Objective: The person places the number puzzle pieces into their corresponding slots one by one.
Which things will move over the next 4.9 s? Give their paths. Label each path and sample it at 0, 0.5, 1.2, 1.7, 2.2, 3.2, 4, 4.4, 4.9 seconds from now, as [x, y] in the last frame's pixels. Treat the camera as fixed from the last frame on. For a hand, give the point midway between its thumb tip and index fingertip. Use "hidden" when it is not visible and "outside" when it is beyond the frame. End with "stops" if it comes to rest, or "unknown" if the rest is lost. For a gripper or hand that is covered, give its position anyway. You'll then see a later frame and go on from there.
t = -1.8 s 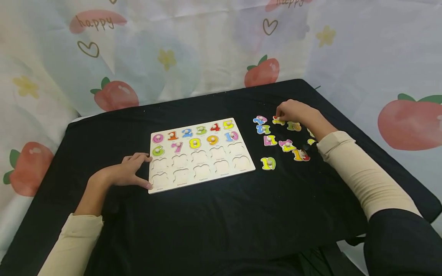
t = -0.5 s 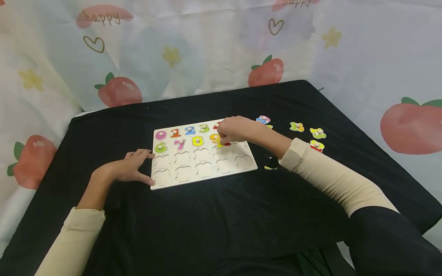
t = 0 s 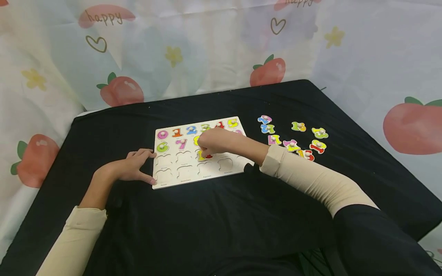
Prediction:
yellow and red number 11 puzzle piece: [205, 155] [189, 158] [172, 160] [166, 159] stops
right hand: [215, 154] [198, 155] [178, 158] [178, 157] [171, 160] [171, 159] [205, 137] [220, 131] [245, 120]

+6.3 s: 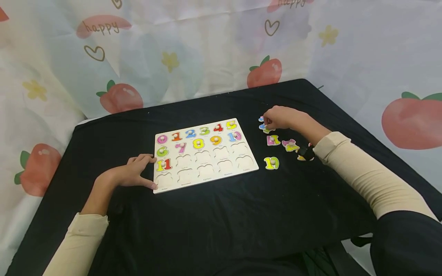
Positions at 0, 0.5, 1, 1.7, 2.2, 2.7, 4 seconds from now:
green and blue number 12 puzzle piece: [267, 128] [257, 130] [237, 141] [199, 161] [186, 160] stops
right hand: [274, 127] [267, 128] [247, 140] [208, 158] [193, 158] [191, 160] [271, 122]

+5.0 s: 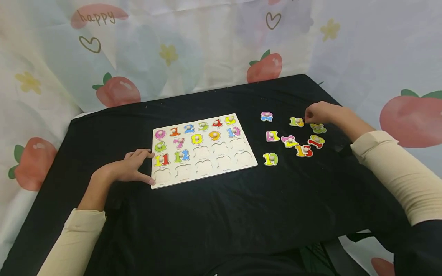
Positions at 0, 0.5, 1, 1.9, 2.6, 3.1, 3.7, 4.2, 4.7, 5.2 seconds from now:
yellow and green number 13 puzzle piece: [318, 128] [318, 128] [310, 120] [253, 132] [214, 149] [201, 152] stops
right hand: [313, 122] [324, 126] [315, 118] [259, 131] [220, 148] [207, 151] [205, 151] [241, 130] [287, 132] [299, 142]

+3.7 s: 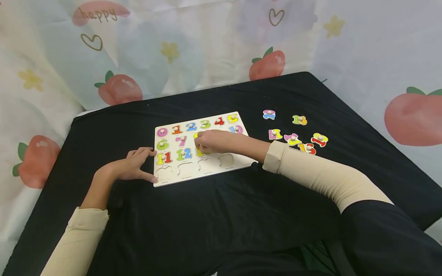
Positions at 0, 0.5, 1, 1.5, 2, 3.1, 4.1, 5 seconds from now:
pink and yellow number 14 puzzle piece: [293, 140] [293, 140] [293, 140] [292, 140] [293, 133] [244, 142] [223, 146] [221, 146]
right hand: [208, 150] [244, 129] [290, 131] [303, 140] [303, 133] [251, 142] [229, 148] [229, 144]

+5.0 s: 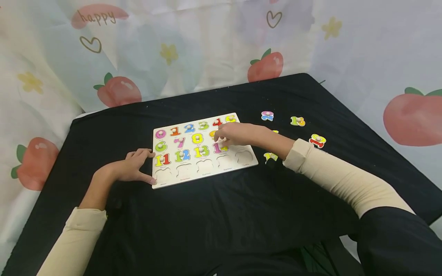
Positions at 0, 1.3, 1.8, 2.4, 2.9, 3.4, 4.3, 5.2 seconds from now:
orange and red number 15 puzzle piece: [305, 150] [305, 150] [305, 150] [305, 150] [305, 151] [299, 147] [247, 144] [239, 144]
right hand: [228, 145] [297, 118] [299, 121] [317, 136] [313, 150] [307, 147] [256, 144] [246, 144]

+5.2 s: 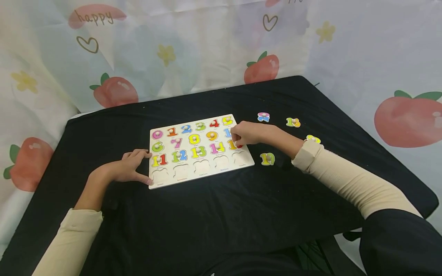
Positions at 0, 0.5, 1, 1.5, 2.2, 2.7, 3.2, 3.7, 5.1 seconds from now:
green and orange number 16 puzzle piece: [293, 123] [293, 123] [293, 123] [293, 122] [278, 122] [247, 138] [214, 154] [190, 170] [159, 176]
right hand: [243, 145] [250, 139] [291, 125] [303, 123] [287, 121] [256, 137] [223, 154] [199, 166] [165, 175]

